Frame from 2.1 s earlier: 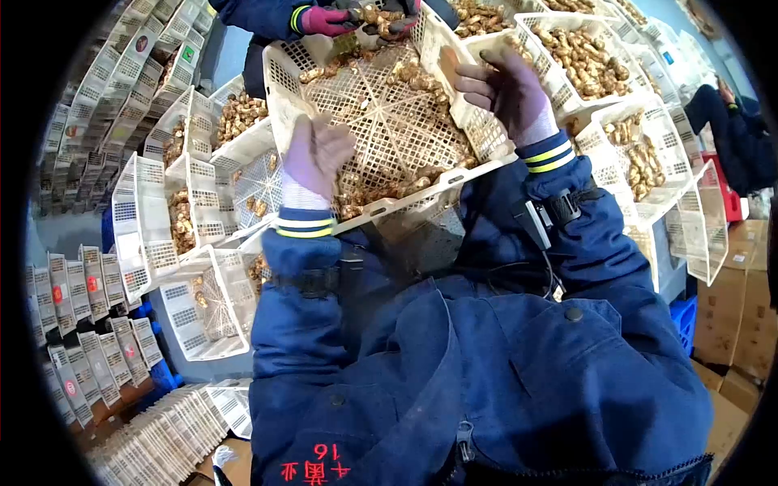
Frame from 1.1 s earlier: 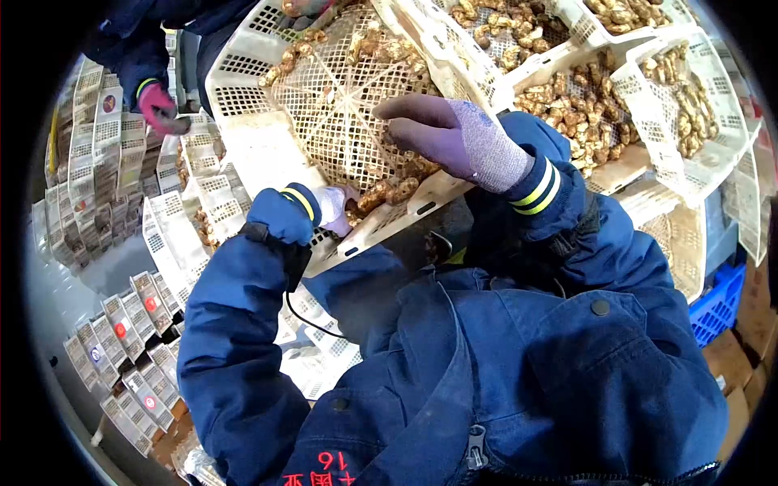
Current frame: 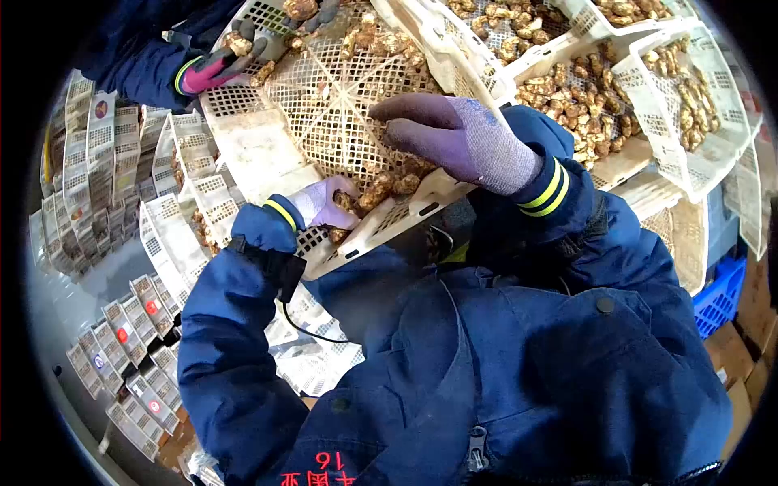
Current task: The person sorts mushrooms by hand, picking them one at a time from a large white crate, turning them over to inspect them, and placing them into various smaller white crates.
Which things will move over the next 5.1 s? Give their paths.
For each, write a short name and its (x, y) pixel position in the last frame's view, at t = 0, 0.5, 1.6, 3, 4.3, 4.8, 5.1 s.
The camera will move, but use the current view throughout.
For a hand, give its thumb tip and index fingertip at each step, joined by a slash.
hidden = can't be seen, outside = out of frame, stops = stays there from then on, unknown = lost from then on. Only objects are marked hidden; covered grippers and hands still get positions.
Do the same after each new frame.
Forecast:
large brown-capped mushroom: (346, 203) (349, 208) (312, 211) (323, 175) (304, 211) (332, 182) (353, 160)
left hand: (357, 226)/(355, 194) (355, 233)/(357, 197) (330, 232)/(296, 157) (357, 203)/(342, 208) (324, 196)/(330, 183) (299, 192)/(336, 184) (301, 192)/(336, 177)
right hand: (395, 132)/(384, 118) (394, 131)/(382, 118) (342, 216)/(331, 180) (345, 180)/(336, 174) (318, 226)/(311, 186) (371, 182)/(334, 173) (375, 201)/(366, 186)

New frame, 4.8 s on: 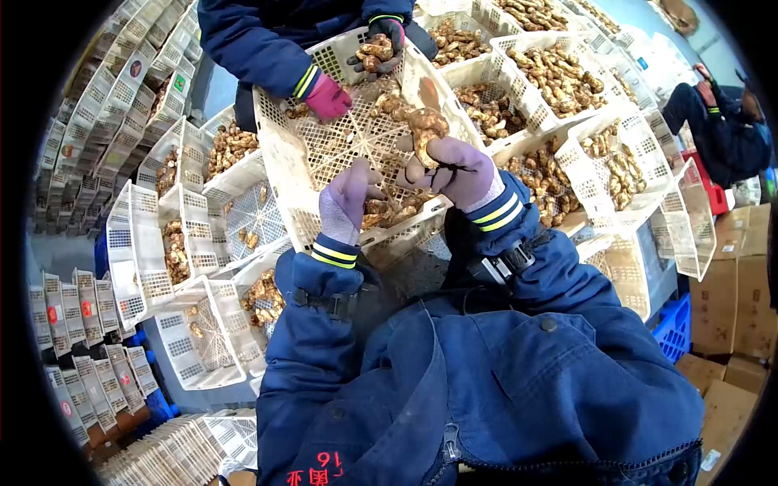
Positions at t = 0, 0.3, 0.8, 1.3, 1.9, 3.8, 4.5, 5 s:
large brown-capped mushroom: (424, 132) (424, 137) (387, 180) (223, 159) (366, 181) (248, 194) hidden hidden
left hand: (361, 161)/(375, 177) (361, 164)/(376, 173) (392, 190)/(393, 164) (212, 151)/(246, 151) (369, 184)/(365, 161) (270, 211)/(252, 190) (230, 211)/(230, 202) (346, 175)/(349, 158)
right hand: (440, 144)/(409, 141) (425, 169)/(413, 169) (400, 202)/(404, 198) (406, 181)/(404, 171) (373, 189)/(365, 158) (404, 175)/(399, 161) (401, 183)/(397, 173) (452, 138)/(452, 114)

